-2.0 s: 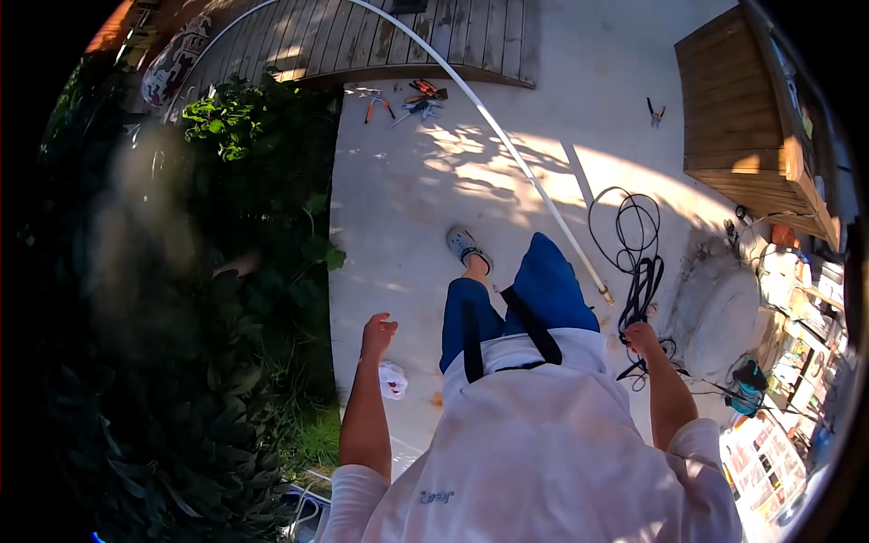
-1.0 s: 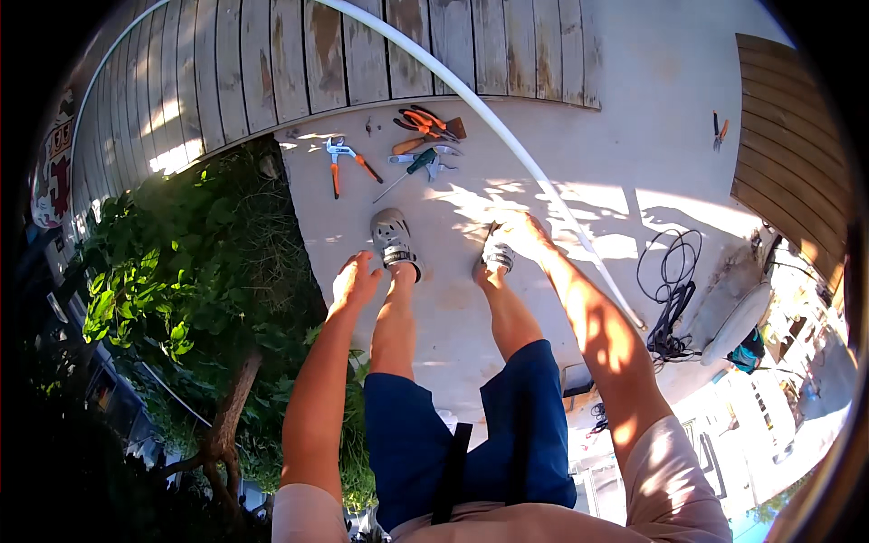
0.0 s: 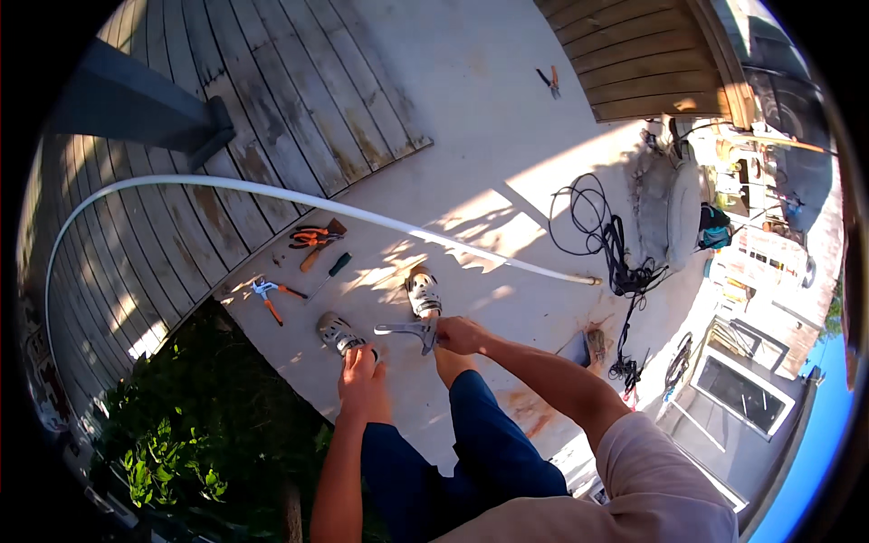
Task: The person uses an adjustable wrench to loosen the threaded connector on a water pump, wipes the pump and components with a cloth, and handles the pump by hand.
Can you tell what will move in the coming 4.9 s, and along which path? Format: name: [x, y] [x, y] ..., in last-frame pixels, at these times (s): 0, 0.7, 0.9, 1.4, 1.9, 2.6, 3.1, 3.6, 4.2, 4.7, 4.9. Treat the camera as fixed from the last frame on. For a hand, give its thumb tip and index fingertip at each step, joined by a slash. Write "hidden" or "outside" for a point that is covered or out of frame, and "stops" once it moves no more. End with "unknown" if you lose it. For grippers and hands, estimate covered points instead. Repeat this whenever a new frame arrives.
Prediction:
silver adjustable wrench: [414, 331] [682, 429] [707, 410] [740, 374] [740, 347] [705, 280] [750, 251] [741, 209] [745, 157] [770, 165] [770, 173]
left hand: [384, 362]/[373, 343] [652, 403]/[641, 406] [690, 390]/[682, 393] [728, 358]/[723, 361] [731, 336]/[727, 338] [707, 280]/[703, 284] [746, 246]/[742, 248] [739, 206]/[737, 209] [744, 155]/[742, 157] [767, 162]/[765, 162] [767, 169]/[766, 170]
right hand: [443, 342]/[445, 336] [645, 431]/[656, 417] [686, 418]/[698, 406] [688, 400]/[686, 395] [595, 445]/[592, 446] [689, 372]/[687, 371] [707, 350]/[705, 352] [732, 278]/[731, 278] [737, 233]/[735, 234] [746, 213]/[744, 214] [759, 202]/[756, 201]

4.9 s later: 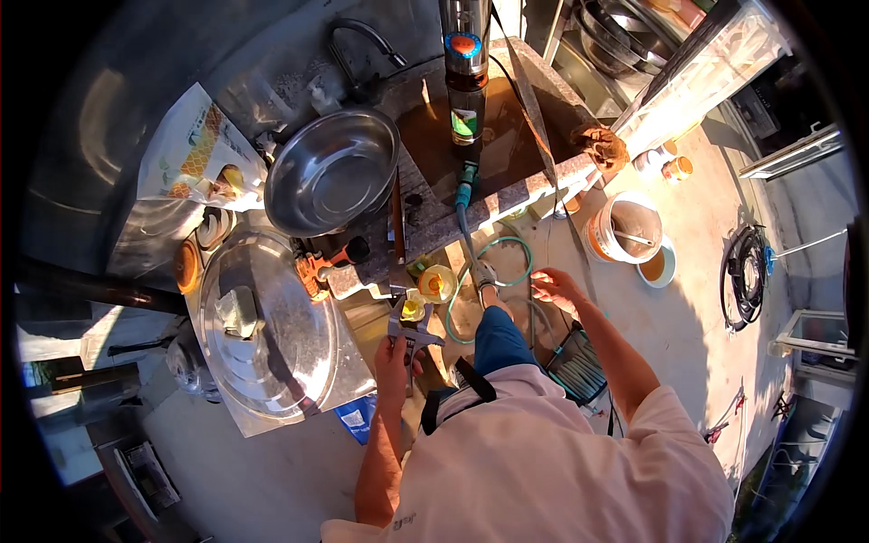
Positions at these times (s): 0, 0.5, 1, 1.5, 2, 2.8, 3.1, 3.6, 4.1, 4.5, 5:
silver adjustable wrench: [410, 335] [444, 191] [450, 189] [472, 181] [471, 178] [446, 187] [451, 191] [418, 129] [439, 149] [443, 127] [453, 112]
large steel basin: [331, 172] [331, 172] [331, 172] [331, 172] [331, 172] [331, 172] [331, 172] [331, 172] [331, 172] [327, 166] [310, 176]
left hand: [400, 336]/[408, 340] [438, 193]/[444, 201] [442, 188]/[450, 195] [468, 183]/[473, 193] [462, 179]/[469, 187] [439, 192]/[441, 196] [445, 196]/[448, 202] [421, 137]/[418, 135] [402, 197]/[399, 209] [354, 212]/[353, 216] [343, 245]/[342, 249]
right hand: [534, 283]/[532, 279] [502, 162]/[505, 166] [478, 148]/[471, 156] [476, 157]/[484, 153] [469, 153]/[470, 166] [403, 115]/[398, 103] [385, 106]/[375, 89] [417, 118]/[417, 115] [426, 111]/[428, 100] [432, 105]/[434, 97] [439, 103]/[442, 96]

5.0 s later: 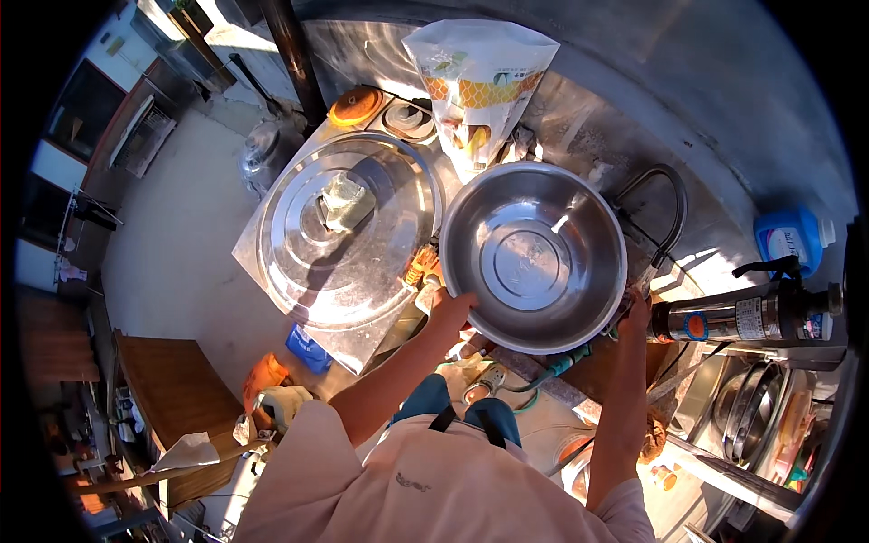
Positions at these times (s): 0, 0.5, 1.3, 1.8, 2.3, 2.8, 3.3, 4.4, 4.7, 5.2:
silver adjustable wrench: [629, 301] [614, 302] [621, 310] [609, 306] [606, 295] [623, 304] [606, 332] [609, 296] [612, 295] [619, 285]
large steel basin: [532, 258] [346, 165] [329, 127] [355, 131] stops
small steel basin: hidden [531, 254] [531, 254] [531, 254] [534, 254] [411, 180] [335, 118] stops
left hand: [473, 297]/[469, 293] [311, 225]/[315, 224] [323, 150]/[328, 159] [396, 193]/[394, 196] [497, 255]/[495, 254] [361, 217]/[364, 208] [318, 138]/[320, 143] [542, 253]/[541, 253] [621, 265]/[621, 275] [619, 262]/[611, 262]
right hand: [632, 287]/[638, 283] [630, 287]/[625, 284] [638, 300]/[632, 295] [627, 299]/[627, 293] [629, 292]/[620, 284] [624, 300]/[634, 299] [621, 322]/[618, 322] [637, 288]/[611, 288] [633, 285]/[614, 286] [616, 286]/[615, 289]

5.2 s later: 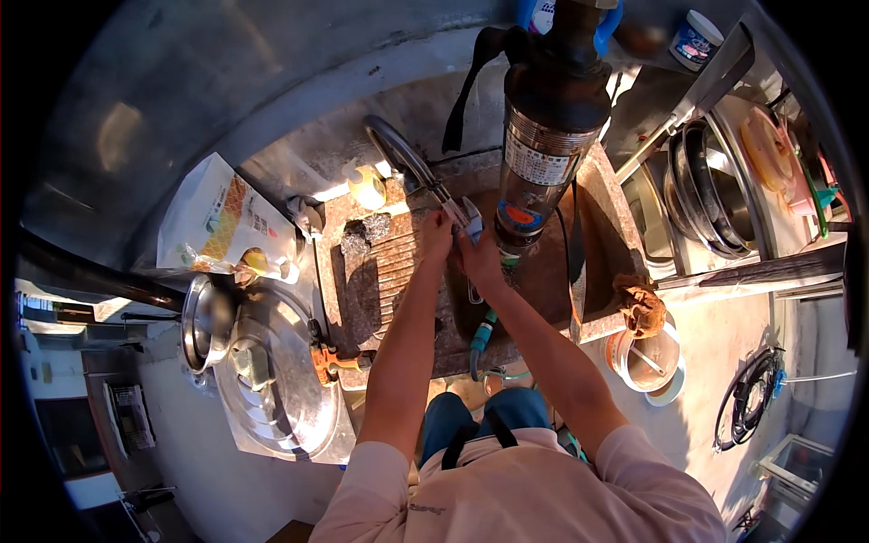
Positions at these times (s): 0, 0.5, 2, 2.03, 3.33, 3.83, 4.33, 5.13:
silver adjustable wrench: [470, 227] [478, 222] [507, 286] [507, 286] [662, 167] [650, 79] [640, 101] [661, 76]
left hand: [452, 209]/[452, 212] [458, 206]/[456, 213] [430, 168]/[421, 160] [422, 168]/[412, 161] [563, 160]/[536, 123] [588, 112]/[528, 30] [590, 115]/[547, 39] [612, 128]/[556, 45]
right hand: [461, 234]/[465, 236] [473, 226]/[478, 235] [500, 292]/[502, 298] [502, 293]/[503, 299] [679, 178]/[668, 181] [666, 81]/[669, 107] [667, 89]/[671, 124] [696, 103]/[685, 54]

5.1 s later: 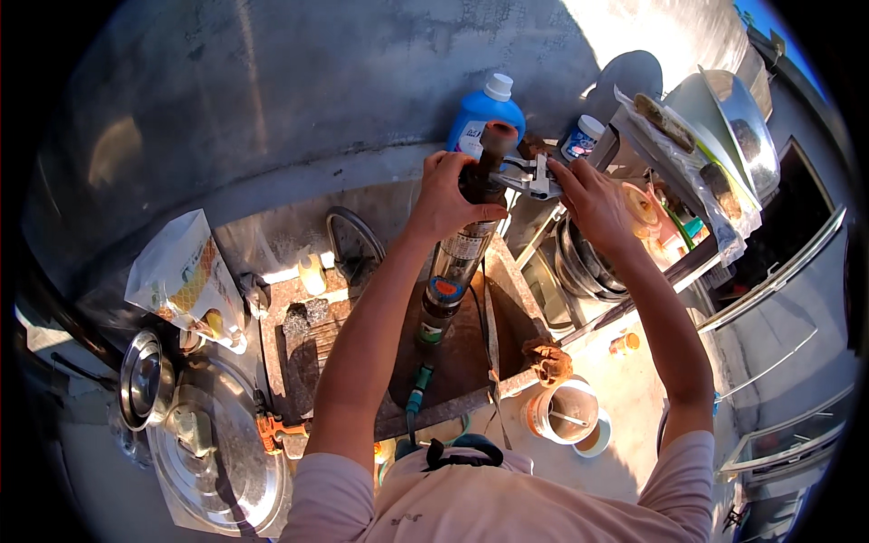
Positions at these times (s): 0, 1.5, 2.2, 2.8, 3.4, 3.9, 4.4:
silver adjustable wrench: [538, 179] [513, 192] stops
steel cylindrical water pump: [467, 238] [468, 238] [465, 210] [460, 213] [466, 205] [463, 209] [469, 205]
left hand: [506, 216]/[473, 166] [482, 192]/[465, 158] [484, 200]/[458, 166] [487, 203]/[458, 175] [497, 200]/[461, 171] [494, 199]/[464, 181] [479, 198]/[468, 176]
right hand: [561, 191]/[553, 162] [519, 225]/[529, 167] [530, 197]/[526, 167] [531, 195]/[524, 168] [520, 186]/[551, 211] [526, 181]/[548, 211] [523, 179]/[548, 209]

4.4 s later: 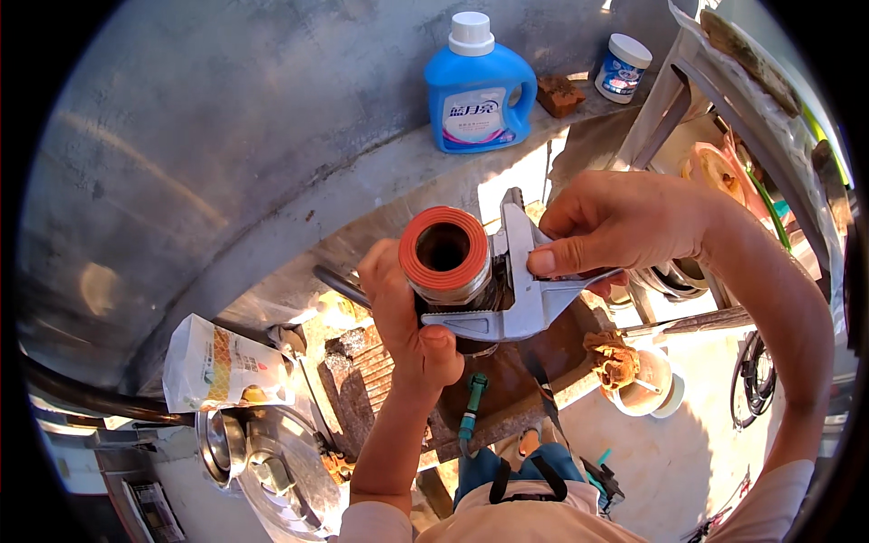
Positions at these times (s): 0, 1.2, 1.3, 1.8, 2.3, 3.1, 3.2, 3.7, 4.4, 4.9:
silver adjustable wrench: [523, 285] [536, 292] [544, 295] [541, 294] [545, 297] [534, 284] [533, 284] [535, 299] [530, 307] [558, 341]
steel cylindrical water pump: [456, 285] [474, 279] [481, 277] [474, 276] [472, 275] [453, 284] [454, 284] [472, 281] [462, 278] [453, 298]
left hand: [440, 348]/[436, 255] [444, 323]/[436, 236] [450, 323]/[437, 232] [437, 318]/[431, 230] [446, 321]/[433, 235] [430, 323]/[434, 247] [428, 325]/[432, 248] [435, 328]/[432, 235] [426, 321]/[432, 232] [391, 300]/[429, 230]
right hand: [529, 264]/[586, 289] [526, 274]/[561, 296] [533, 275]/[566, 287] [534, 277]/[548, 287] [530, 274]/[550, 292] [541, 271]/[557, 293] [543, 278]/[557, 302] [533, 284]/[563, 307] [528, 312]/[534, 326] [563, 354]/[548, 351]

